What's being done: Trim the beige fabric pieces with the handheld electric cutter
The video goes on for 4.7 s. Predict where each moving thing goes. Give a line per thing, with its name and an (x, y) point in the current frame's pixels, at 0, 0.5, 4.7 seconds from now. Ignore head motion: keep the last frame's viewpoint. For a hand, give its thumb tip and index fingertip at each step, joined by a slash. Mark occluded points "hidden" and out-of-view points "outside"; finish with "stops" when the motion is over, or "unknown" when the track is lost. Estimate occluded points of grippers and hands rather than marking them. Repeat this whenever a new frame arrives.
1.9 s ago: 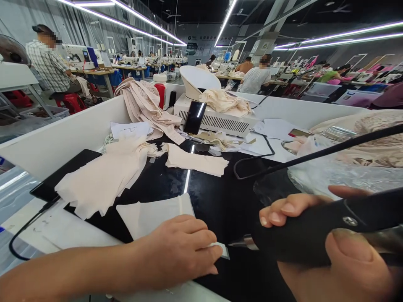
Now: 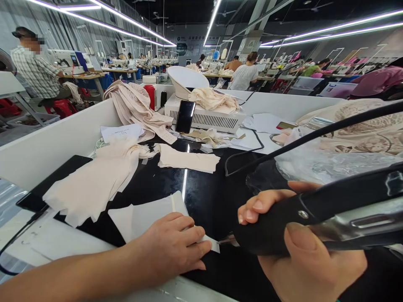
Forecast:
black handheld electric cutter: (334, 214) (335, 230) (333, 181)
beige fabric piece: (154, 215) (155, 214) (192, 230)
left hand: (209, 264)/(204, 245) (209, 264)/(204, 244) (184, 237)/(171, 246)
right hand: (276, 206)/(290, 187) (274, 215)/(285, 193) (271, 172)/(285, 166)

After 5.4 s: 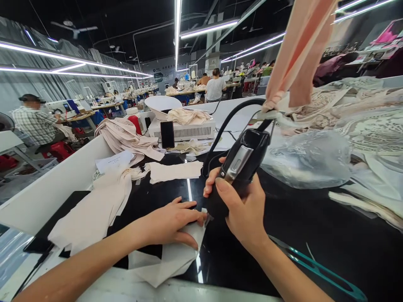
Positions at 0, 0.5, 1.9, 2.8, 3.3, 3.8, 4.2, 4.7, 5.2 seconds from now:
black handheld electric cutter: (239, 168) (238, 173) (249, 180) (256, 193) (244, 181) (234, 169) (222, 155) (225, 157) (225, 159)
beige fabric piece: (173, 256) (174, 258) (187, 257) (195, 244) (190, 246) (188, 249) (187, 250) stops
left hand: (199, 250)/(200, 231) (198, 247)/(199, 234) (201, 244)/(192, 235) (191, 220)/(200, 223) (189, 224)/(196, 225) (191, 226)/(196, 227) (190, 227)/(195, 228) stops
right hand: (208, 174)/(220, 168) (207, 179)/(218, 173) (215, 186)/(227, 171) (231, 195)/(232, 178) unknown

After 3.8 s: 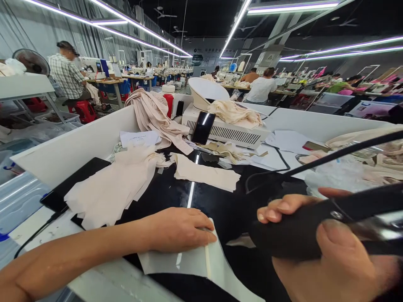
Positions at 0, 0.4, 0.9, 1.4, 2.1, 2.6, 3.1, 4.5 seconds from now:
black handheld electric cutter: (349, 225) (325, 193) (331, 199) (325, 198) (345, 214) (382, 228) (357, 224) outside
beige fabric piece: (195, 260) (195, 261) (195, 261) (194, 259) (194, 258) (194, 258) (199, 257) (182, 223)
left hand: (204, 238)/(209, 240) (205, 240)/(208, 241) (206, 240)/(208, 240) (205, 240)/(206, 239) (204, 239)/(205, 239) (207, 240)/(209, 240) (201, 248)/(202, 250) (205, 265)/(209, 259)
right hand: (294, 209)/(302, 190) (269, 184)/(278, 179) (269, 188)/(284, 182) (269, 187)/(279, 189) (282, 202)/(293, 192) (302, 210)/(321, 200) (294, 213)/(306, 202) (326, 261)/(348, 248)

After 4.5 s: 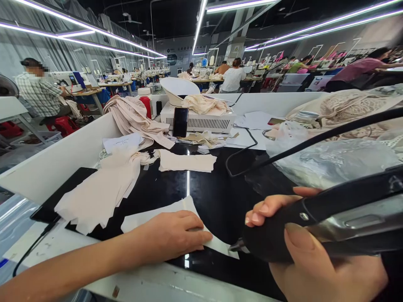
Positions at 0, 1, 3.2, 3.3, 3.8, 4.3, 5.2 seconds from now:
black handheld electric cutter: (340, 220) (322, 191) (299, 157) stops
beige fabric piece: (176, 214) (179, 217) (187, 204) (186, 198) (190, 161) (190, 163) (188, 164)
left hand: (202, 246)/(205, 240) (210, 262)/(213, 249) (195, 165)/(195, 165) (189, 155)/(191, 153) (172, 146)/(180, 145) (174, 158)/(174, 157) (177, 164)/(172, 158)
right hand: (272, 206)/(290, 194) (254, 189)/(269, 178) unknown

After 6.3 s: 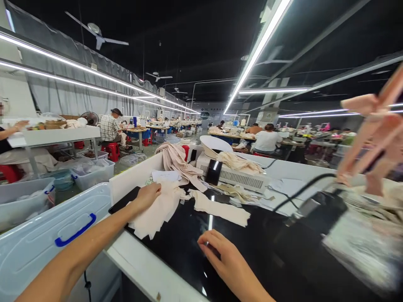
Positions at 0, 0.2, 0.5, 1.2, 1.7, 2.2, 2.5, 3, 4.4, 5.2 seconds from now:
black handheld electric cutter: (312, 222) (312, 222) (312, 222) (312, 222) (312, 222) (312, 222) (312, 222) (312, 222) hidden (356, 290)
beige fabric piece: (156, 206) (156, 206) (161, 203) (201, 252) (209, 269) (196, 270) (178, 295) outside (202, 259) (197, 258)
left hand: (165, 197)/(161, 192) (162, 193)/(158, 193) (168, 191)/(169, 195) (199, 233)/(195, 231) (225, 245)/(207, 256) (217, 244)/(196, 253) (205, 265)/(188, 278) (193, 297)/(177, 290) (215, 285)/(224, 282) outside
right hand: (199, 242)/(197, 251) (196, 254)/(195, 262) (184, 247)/(188, 246) (219, 245)/(215, 271) (225, 258)/(213, 270) (211, 282)/outside (210, 298)/(196, 301) (247, 280)/(240, 288) unknown

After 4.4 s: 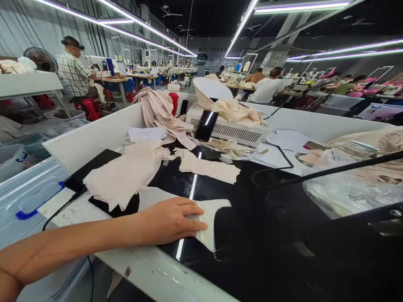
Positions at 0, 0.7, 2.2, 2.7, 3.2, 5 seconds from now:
black handheld electric cutter: hidden (363, 250) hidden hidden (316, 254) (367, 226)
beige fabric piece: (186, 211) (182, 210) (183, 210) (182, 209) (182, 209) (180, 222)
left hand: (195, 233)/(205, 229) (219, 267)/(205, 255) (208, 243)/(213, 253) (207, 245)/(212, 256) (207, 248)/(209, 259) (189, 267)/(200, 285)

